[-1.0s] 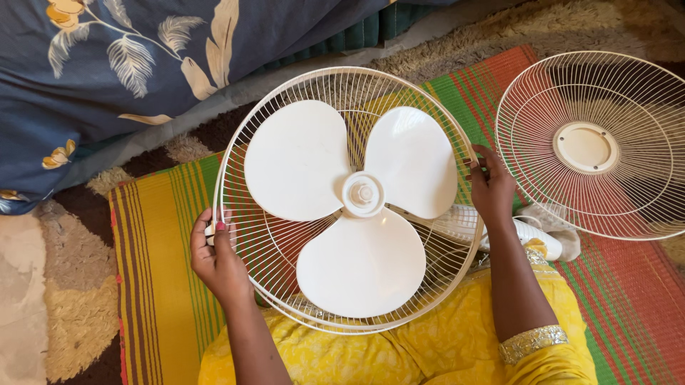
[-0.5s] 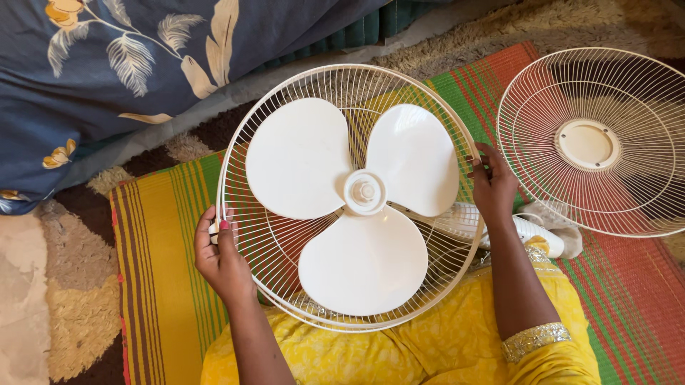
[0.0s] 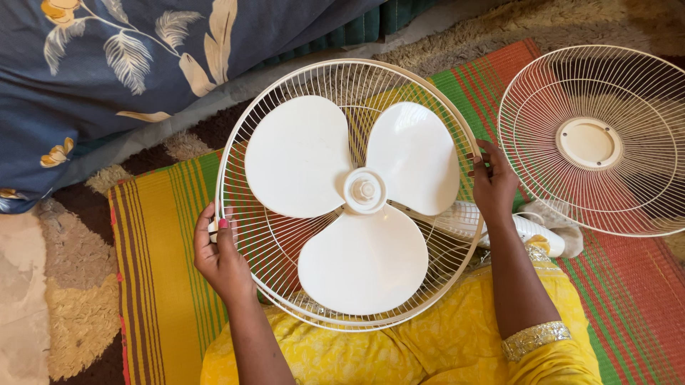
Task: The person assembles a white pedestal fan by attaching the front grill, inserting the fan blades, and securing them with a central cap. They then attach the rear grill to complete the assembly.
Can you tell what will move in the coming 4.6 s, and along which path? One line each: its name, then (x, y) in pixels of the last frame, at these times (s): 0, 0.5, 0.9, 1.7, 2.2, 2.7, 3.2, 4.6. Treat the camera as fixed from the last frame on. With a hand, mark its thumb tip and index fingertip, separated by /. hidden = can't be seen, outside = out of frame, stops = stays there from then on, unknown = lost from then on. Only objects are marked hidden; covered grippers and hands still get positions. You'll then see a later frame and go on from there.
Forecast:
white fan with three blades and wire guard: (364, 190) (365, 190) (364, 190) (363, 191) (364, 190) (364, 190) (366, 187) (363, 175)
left hand: (223, 224)/(213, 207) (223, 222)/(213, 206) (223, 222)/(213, 206) (222, 224)/(213, 208) (223, 223)/(213, 207) (223, 223)/(213, 207) (224, 218)/(215, 204) (229, 211)/(213, 193)
right hand: (476, 158)/(481, 141) (478, 159)/(483, 142) (479, 158)/(484, 143) (482, 162)/(486, 145) (481, 161)/(485, 145) (481, 160)/(485, 145) (481, 162)/(483, 146) (479, 186)/(484, 169)

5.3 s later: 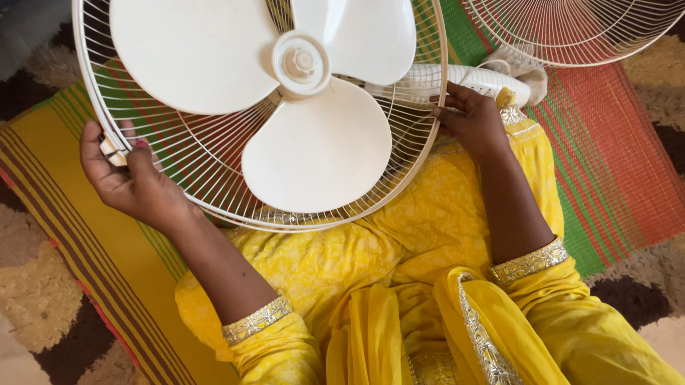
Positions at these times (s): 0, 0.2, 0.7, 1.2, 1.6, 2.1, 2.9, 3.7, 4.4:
white fan with three blades and wire guard: (301, 64) (303, 69) (308, 75) (310, 78) (313, 72) (315, 63) (308, 56) (295, 59) (291, 62)
left hand: (136, 146)/(90, 125) (140, 152)/(93, 129) (152, 165)/(103, 141) (151, 166)/(100, 139) (148, 159)/(90, 128) (189, 160)/(123, 138) (260, 202)/(175, 170) (255, 199)/(170, 165) (254, 205)/(162, 165)
right hand: (437, 111)/(440, 86) (436, 119)/(440, 91) (438, 124)/(443, 94) (438, 127)/(434, 116) (424, 160)/(416, 152) (432, 154)/(421, 147) (421, 161)/(440, 131) (323, 222)/(319, 221) (320, 224)/(314, 225)

